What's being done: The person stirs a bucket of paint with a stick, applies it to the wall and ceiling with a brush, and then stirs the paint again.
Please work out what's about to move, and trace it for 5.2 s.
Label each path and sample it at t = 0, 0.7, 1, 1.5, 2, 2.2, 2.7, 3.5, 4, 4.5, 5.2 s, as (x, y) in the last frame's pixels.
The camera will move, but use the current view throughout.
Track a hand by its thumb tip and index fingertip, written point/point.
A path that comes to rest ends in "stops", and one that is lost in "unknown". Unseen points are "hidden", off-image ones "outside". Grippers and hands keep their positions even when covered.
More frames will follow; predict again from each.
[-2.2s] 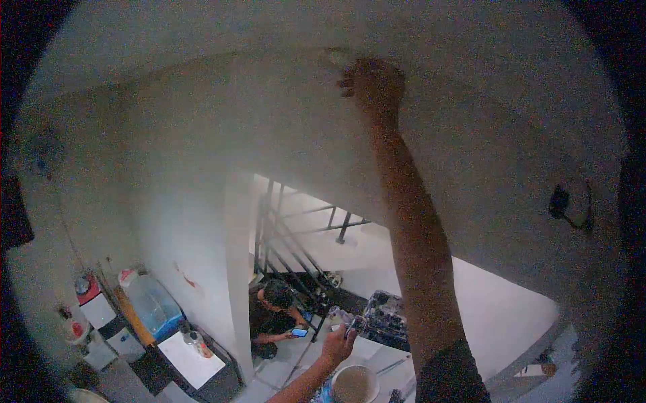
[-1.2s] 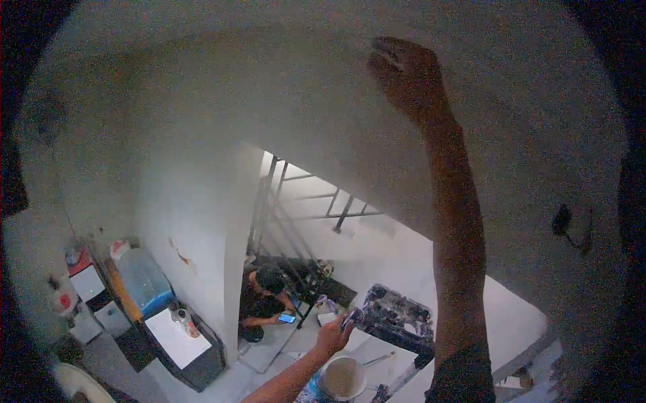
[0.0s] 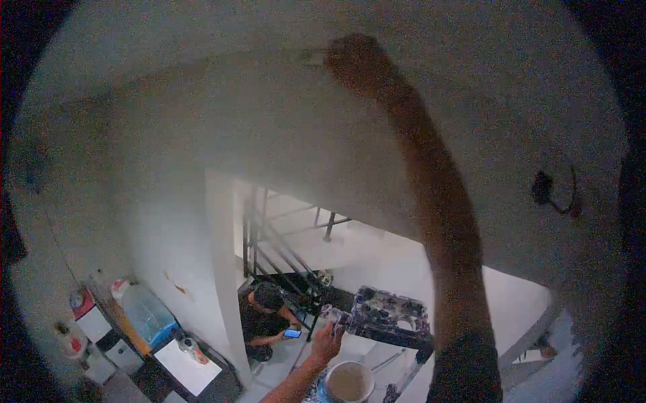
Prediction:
paintbrush: (317, 57) (314, 57) (352, 54) (350, 67) (324, 63) (400, 71) (422, 79) (463, 86) (501, 272) (396, 390) (379, 395)
right hand: (328, 73)/(329, 62) (339, 65)/(347, 58) (359, 59)/(380, 50) (340, 54)/(346, 38) (326, 74)/(324, 52) (395, 83)/(390, 53) (443, 92)/(446, 71) (475, 103)/(476, 90) (497, 291)/(493, 303) (411, 390)/(401, 394) (391, 401)/(386, 401)

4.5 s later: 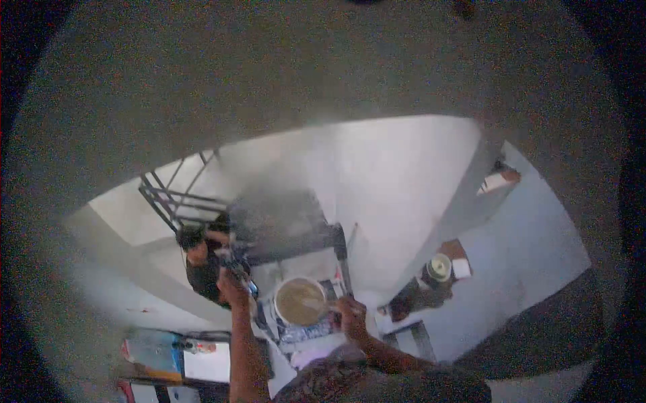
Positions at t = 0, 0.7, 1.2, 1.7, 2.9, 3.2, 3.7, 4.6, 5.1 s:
paintbrush: (325, 305) (324, 309) (326, 311) (312, 311) (312, 305) (304, 299) (297, 302) (306, 300) (313, 316)
right hand: (341, 299)/(335, 307) (336, 312)/(334, 312) (338, 309)/(336, 312) (323, 306)/(322, 308) (314, 306)/(315, 302) (301, 302)/(301, 297) (295, 306)/(298, 303) (299, 301)/(304, 299) (347, 268)/(361, 256)

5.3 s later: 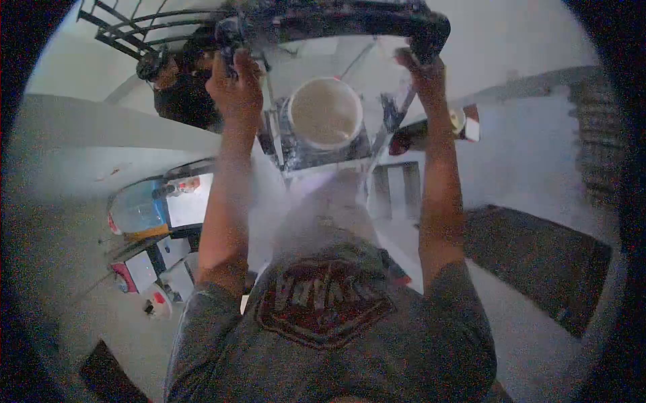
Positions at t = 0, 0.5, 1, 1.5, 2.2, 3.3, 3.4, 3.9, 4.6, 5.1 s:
paintbrush: (344, 136) (344, 136) (344, 136) (344, 136) (344, 136) hidden hidden hidden (338, 116) (341, 143)
left hand: (251, 53)/(241, 56) (237, 55)/(240, 55) (234, 56)/(237, 60) (242, 61)/(236, 61) (234, 64)/(236, 67) (235, 58)/(239, 53) (234, 59)/(241, 57) (229, 65)/(230, 62) (237, 65)/(238, 63) (238, 68)/(229, 56)
right hand: (403, 53)/(413, 47) (401, 52)/(405, 58) (404, 54)/(406, 64) (398, 59)/(402, 62) (403, 59)/(405, 54) (326, 128)/(328, 117) (320, 121)/(323, 115) (315, 123)/(317, 121) (331, 129)/(340, 121) (342, 145)/(347, 137)

